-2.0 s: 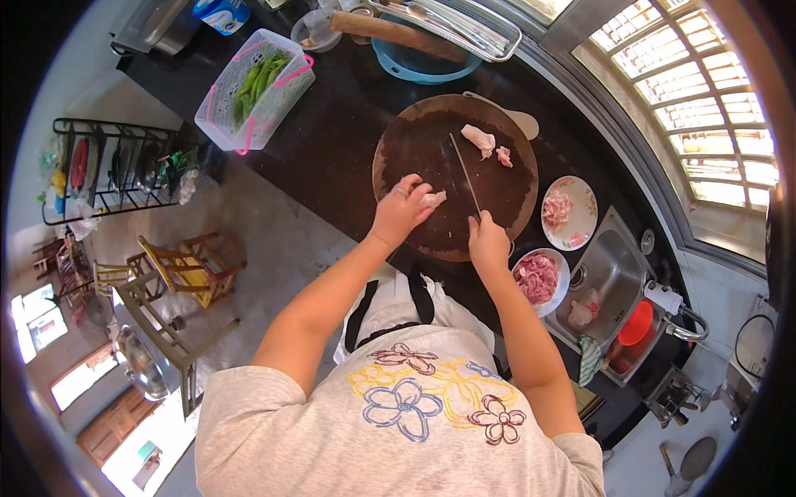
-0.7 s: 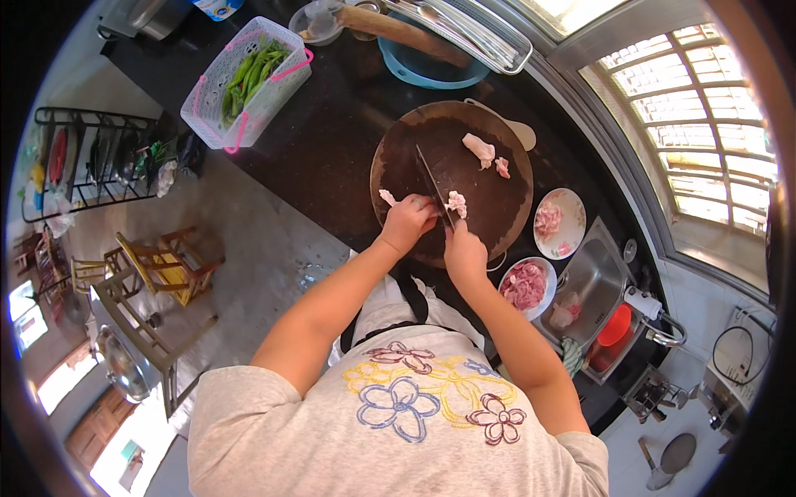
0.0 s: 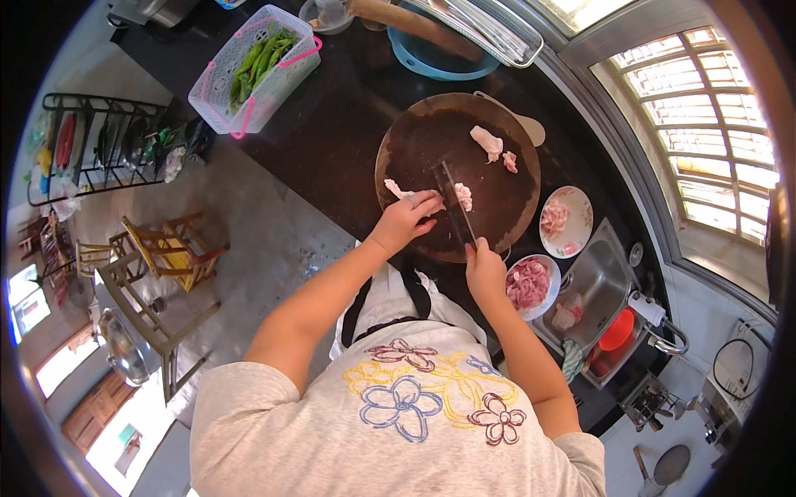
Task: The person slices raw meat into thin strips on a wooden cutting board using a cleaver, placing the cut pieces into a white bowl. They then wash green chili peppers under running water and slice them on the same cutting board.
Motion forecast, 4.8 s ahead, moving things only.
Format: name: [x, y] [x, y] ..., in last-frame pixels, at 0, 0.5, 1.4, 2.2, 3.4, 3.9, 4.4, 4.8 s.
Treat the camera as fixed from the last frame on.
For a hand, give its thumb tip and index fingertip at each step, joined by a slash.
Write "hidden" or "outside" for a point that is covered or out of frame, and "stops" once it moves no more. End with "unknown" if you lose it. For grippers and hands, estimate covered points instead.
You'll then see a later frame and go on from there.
steel cleaver with wooden handle: [454, 205] [449, 208] [422, 163] [447, 202] [455, 219] [455, 205] [440, 205] [420, 171]
right hand: [466, 243]/[475, 249] [458, 251]/[467, 255] [441, 211]/[451, 215] [463, 241]/[472, 247] [469, 254]/[478, 258] [468, 241]/[476, 245] [455, 246]/[465, 252] [440, 217]/[450, 222]

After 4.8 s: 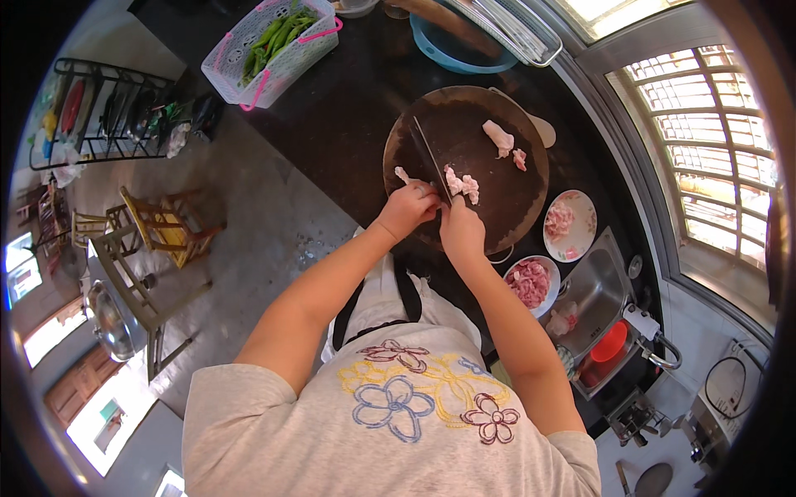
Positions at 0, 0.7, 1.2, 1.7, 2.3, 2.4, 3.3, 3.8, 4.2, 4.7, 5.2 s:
steel cleaver with wooden handle: [429, 160] [443, 184] [441, 195] [422, 156] [431, 162] [454, 168] [446, 179] [435, 154] [437, 159] [433, 177] [426, 150]
left hand: [432, 209]/[437, 202] [433, 216]/[439, 207] [425, 208]/[429, 202] [427, 210]/[433, 203] [424, 210]/[431, 204] [421, 210]/[428, 204] [430, 198]/[432, 192] [430, 200]/[433, 192] [427, 202]/[434, 194] [424, 195]/[425, 190] [426, 202]/[429, 195]
right hand: [446, 209]/[456, 214] [455, 227]/[465, 234] [454, 239]/[462, 247] [439, 205]/[448, 212] [445, 209]/[455, 215] [458, 213]/[466, 221] [455, 226]/[464, 235] [446, 201]/[457, 207] [450, 205]/[460, 209] [445, 223]/[454, 230] [439, 200]/[449, 207]

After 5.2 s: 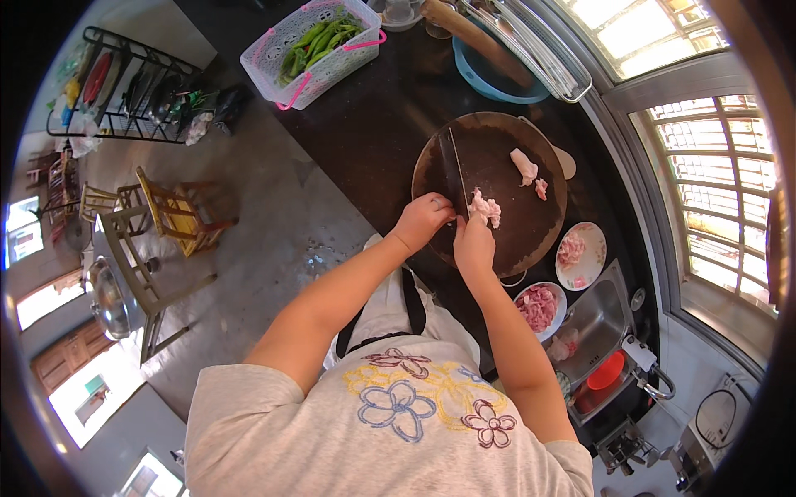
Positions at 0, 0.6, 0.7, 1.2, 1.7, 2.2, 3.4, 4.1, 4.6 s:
steel cleaver with wooden handle: [453, 170] [452, 212] [451, 209] [447, 197] [512, 219] [478, 230] [564, 263] [513, 216] [481, 178]
long strip of fatty raw meat: [449, 215] [438, 210] [439, 212] [439, 211] [457, 209] [462, 207] [577, 248] stops
thick chunk of pale raw meat: [524, 165] [524, 165] [524, 165] [524, 165] [524, 165] [524, 165] [539, 174] stops
left hand: [448, 220]/[451, 214] [435, 217]/[439, 211] [436, 218]/[439, 212] [434, 218]/[439, 212] [448, 209]/[448, 201] [464, 224]/[466, 203] [529, 192]/[545, 179] [497, 162]/[506, 155] [303, 67]/[320, 73]
right hand: [461, 220]/[469, 227] [461, 256]/[469, 264] [458, 252]/[466, 260] [451, 238]/[460, 246] [498, 259]/[501, 266] [464, 270]/[464, 274] [536, 300]/[538, 300] [497, 272]/[513, 259] [482, 235]/[496, 213]

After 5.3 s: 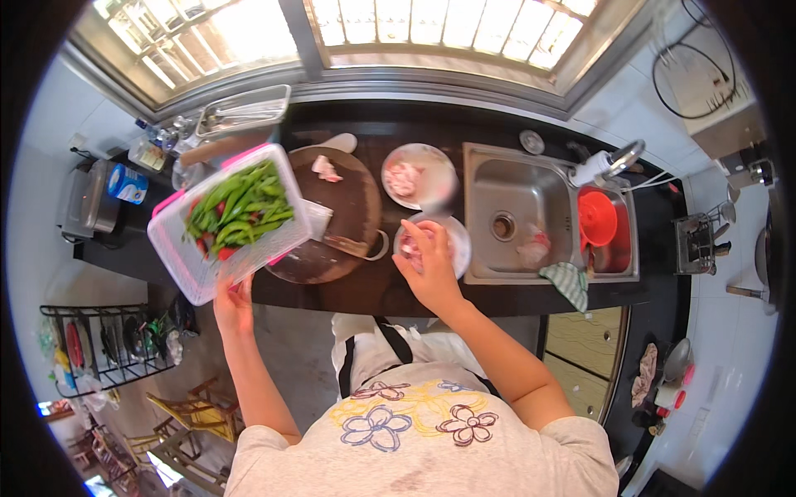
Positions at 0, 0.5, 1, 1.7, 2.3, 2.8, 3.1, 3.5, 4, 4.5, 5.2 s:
white plastic basket with pink handles: [230, 222] [535, 256] [601, 272] [642, 295] [659, 303] stops
bunch of green chili peppers: hidden hidden hidden hidden hidden [647, 289] [641, 304] [643, 288] [656, 294] [660, 310] [650, 263]
left hand: [232, 276]/[230, 258] [489, 286]/[488, 270] [574, 281]/[572, 275] [625, 302]/[623, 301] [646, 316]/[645, 310] [641, 299]/[641, 293] [644, 305]/[640, 304] [647, 294]/[645, 290] [659, 298]/[659, 292] [657, 315]/[658, 310] [652, 278]/[651, 264]
right hand: [400, 258]/[410, 224] [569, 290]/[592, 267] [614, 312]/[629, 297] [649, 327]/[658, 323] [642, 309]/[645, 307] [648, 298]/[650, 299] [646, 304]/[643, 306] [641, 308]/[644, 301] [649, 307]/[652, 308] [665, 314]/[663, 318] [666, 331]/[660, 329]

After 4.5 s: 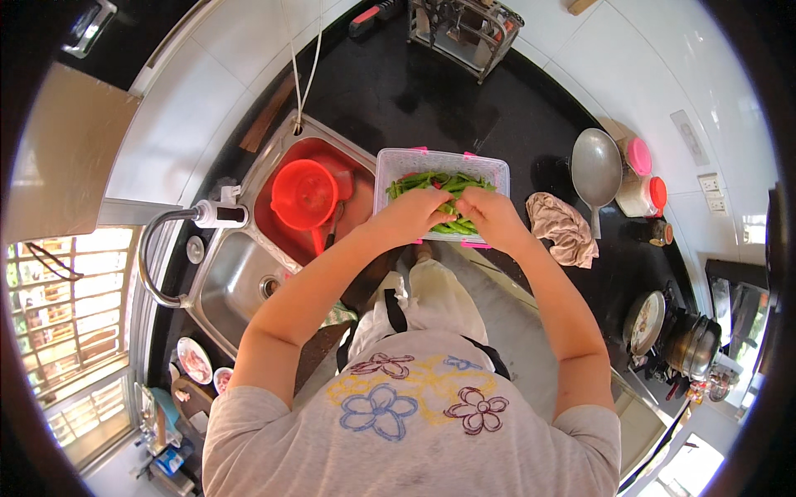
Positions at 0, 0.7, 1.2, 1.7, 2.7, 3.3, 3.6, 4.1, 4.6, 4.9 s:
white plastic basket with pink handles: [442, 198] [444, 198] [386, 218] [277, 386] [263, 415] stops
bunch of green chili peppers: [448, 207] [371, 176] [324, 246] [287, 420] [280, 379] [249, 397] [274, 398] [255, 394] [254, 404] [254, 393]
left hand: [449, 218]/[450, 204] [397, 182]/[379, 170] [338, 252]/[320, 243] [290, 412]/[284, 416] [289, 373]/[275, 372] [259, 401]/[255, 392] [256, 391]/[257, 379] [262, 389]/[248, 398] [252, 401]/[247, 395] [255, 380]/[254, 380]
right hand: [457, 206]/[467, 207] [520, 182]/[509, 189] [448, 170]/[461, 173] [273, 320]/[283, 309] [243, 334]/[240, 330] [225, 384]/[233, 381] [227, 383]/[233, 379] [246, 389]/[251, 383] [237, 392]/[244, 390] [237, 391]/[236, 387]

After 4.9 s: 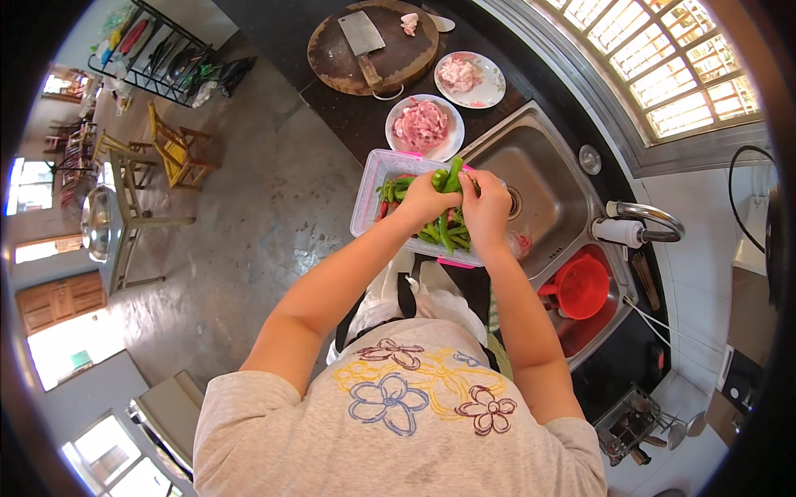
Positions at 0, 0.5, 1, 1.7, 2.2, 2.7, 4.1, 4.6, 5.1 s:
bunch of green chili peppers: [445, 189] [405, 182] [408, 187] [407, 206] [438, 206] [456, 219] [449, 192] [445, 194] [387, 182]
left hand: [461, 196]/[456, 188] [419, 191]/[416, 183] [417, 195]/[419, 185] [420, 206]/[421, 202] [453, 191]/[455, 183] [479, 218]/[482, 212] [466, 212]/[465, 180] [467, 205]/[471, 189] [406, 183]/[404, 177]
right hand: [462, 175]/[467, 174] [505, 203]/[508, 190] [448, 230]/[445, 228] [456, 222]/[465, 213] [460, 236]/[468, 231] [478, 201]/[486, 203] [466, 186]/[468, 188] [478, 169]/[480, 171] [521, 181]/[527, 169]

